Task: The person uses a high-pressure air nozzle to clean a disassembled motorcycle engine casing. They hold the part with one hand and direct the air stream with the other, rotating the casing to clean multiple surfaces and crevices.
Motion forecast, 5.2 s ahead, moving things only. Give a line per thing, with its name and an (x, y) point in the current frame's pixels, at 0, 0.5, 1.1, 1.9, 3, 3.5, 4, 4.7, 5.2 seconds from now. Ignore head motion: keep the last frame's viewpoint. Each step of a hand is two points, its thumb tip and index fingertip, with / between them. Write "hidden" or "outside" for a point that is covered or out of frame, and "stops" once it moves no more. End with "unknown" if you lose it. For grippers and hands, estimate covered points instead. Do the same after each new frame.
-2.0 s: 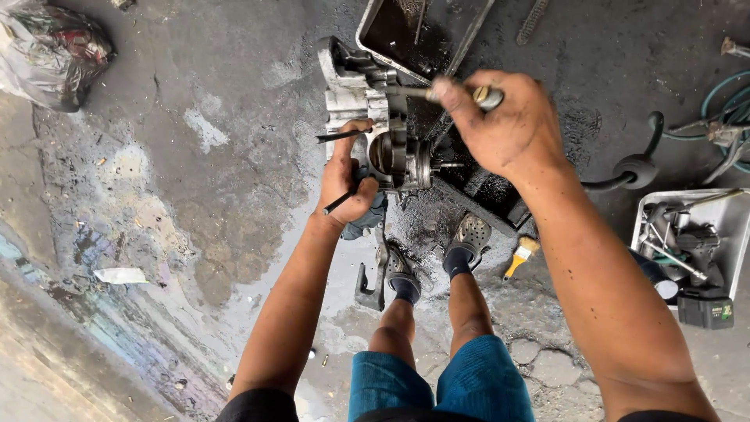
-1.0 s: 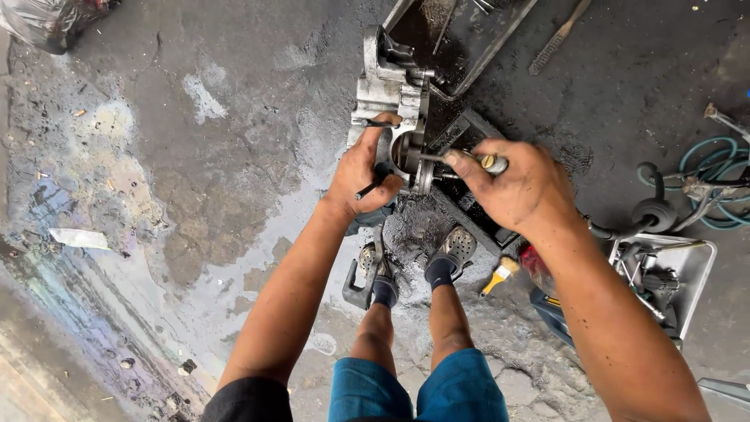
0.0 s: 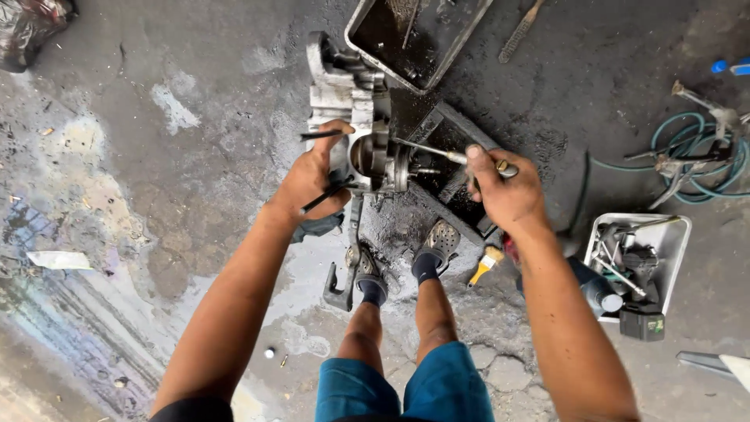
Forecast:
metal motorcycle engine casing: (357, 129) (366, 136) (376, 139) (360, 138) (348, 144) (347, 148) (340, 151) (346, 157) (347, 153)
air blow gun with hose: (480, 163) (455, 188) (460, 153) (424, 127) (443, 116) (446, 126) (436, 124) (435, 129) (443, 125)
blue-grey rag: (319, 224) (322, 230) (329, 237) (325, 227) (318, 239) (318, 241) (313, 248) stops
left hand: (344, 198)/(351, 135) (338, 207)/(345, 143) (336, 216)/(337, 164) (324, 214)/(317, 168) (318, 229)/(308, 187) (318, 231)/(307, 189) (315, 237)/(300, 195) (318, 238)/(306, 196) (320, 228)/(309, 185)
right hand: (461, 158)/(463, 181) (448, 178)/(454, 196) (450, 146)/(449, 169) (421, 117)/(418, 135) (440, 102)/(436, 124) (440, 120)/(441, 138) (433, 120)/(433, 136) (430, 121)/(429, 139) (436, 111)/(432, 134)

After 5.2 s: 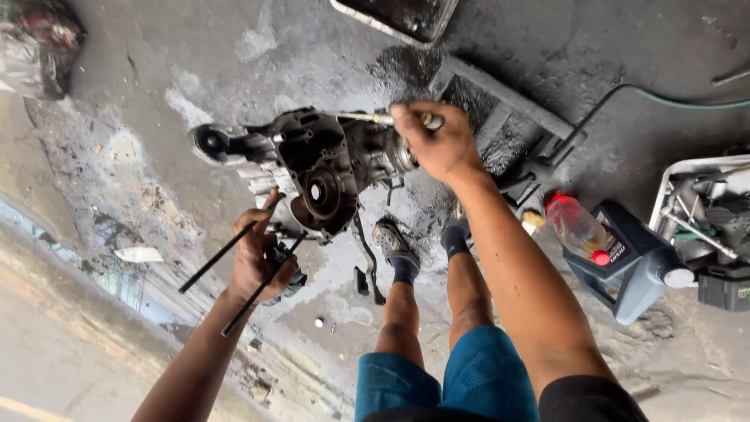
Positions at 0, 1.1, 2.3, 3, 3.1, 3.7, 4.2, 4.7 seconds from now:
air blow gun with hose: (404, 120) (412, 125) (409, 178) (356, 168) (360, 160) (322, 134) (300, 130) (317, 127)
left hand: (291, 248)/(264, 211) (297, 251)/(271, 213) (300, 256)/(276, 216) (303, 252)/(282, 210) (302, 250)/(282, 209) (304, 248)/(286, 196) (299, 244)/(292, 202) (299, 245)/(292, 204)
right hand: (390, 107)/(396, 130) (401, 120)/(412, 136) (396, 172)/(404, 185) (341, 177)/(365, 178) (339, 167)/(365, 173) (299, 137)/(328, 139) (268, 128)/(319, 132) (282, 132)/(330, 105)

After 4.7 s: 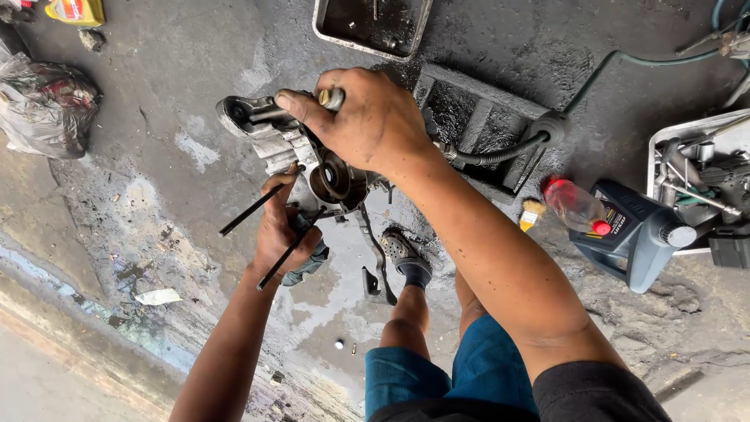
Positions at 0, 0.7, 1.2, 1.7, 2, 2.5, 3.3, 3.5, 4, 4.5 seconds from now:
air blow gun with hose: (308, 103) (339, 156) (405, 132) (398, 120) (397, 120) (395, 131) (404, 141) (408, 159) (417, 178) (456, 138)
blue-grey rag: (306, 260) (304, 259) (306, 260) (304, 257) (304, 256) (302, 255) (298, 251) (299, 253) (300, 251) (298, 234)
left hand: (307, 229)/(297, 187) (310, 231)/(291, 181) (304, 237)/(281, 192) (298, 239)/(274, 199) (301, 234)/(277, 193) (298, 229)/(274, 186) (298, 227)/(274, 179) (299, 228)/(275, 181) (292, 225)/(272, 181) (302, 221)/(276, 177)
right hand: (278, 99)/(319, 92) (326, 156)/(352, 161) (389, 130)/(397, 147) (382, 111)/(390, 131) (383, 111)/(390, 132) (380, 128)/(395, 131) (384, 135)/(408, 155) (397, 149)/(415, 164) (405, 168)/(419, 182) (450, 128)/(461, 151)

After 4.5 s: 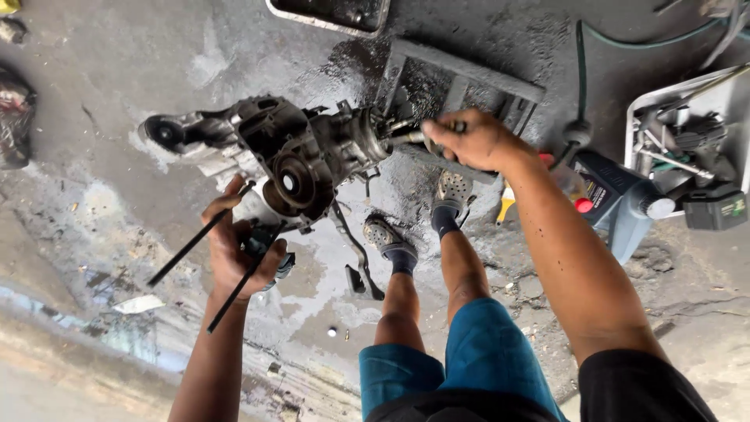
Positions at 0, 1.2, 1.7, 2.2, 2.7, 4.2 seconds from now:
metal motorcycle engine casing: (279, 158) (310, 133) (305, 155) (391, 189) (465, 133) (396, 80)
air blow gun with hose: (434, 134) (461, 149) stops
blue-grey rag: (272, 258) (320, 207) (322, 213) (383, 247) (430, 156) (336, 130)
left hand: (274, 242)/(240, 199) (311, 200)/(269, 191) (311, 204)/(263, 189) (368, 212)/(313, 186) (420, 119)/(384, 102) (326, 78)/(321, 85)
right hand: (427, 125)/(440, 148) (409, 209)/(413, 207) (382, 232)/(384, 236) (480, 291)/(488, 310) (535, 207)/(546, 220) outside

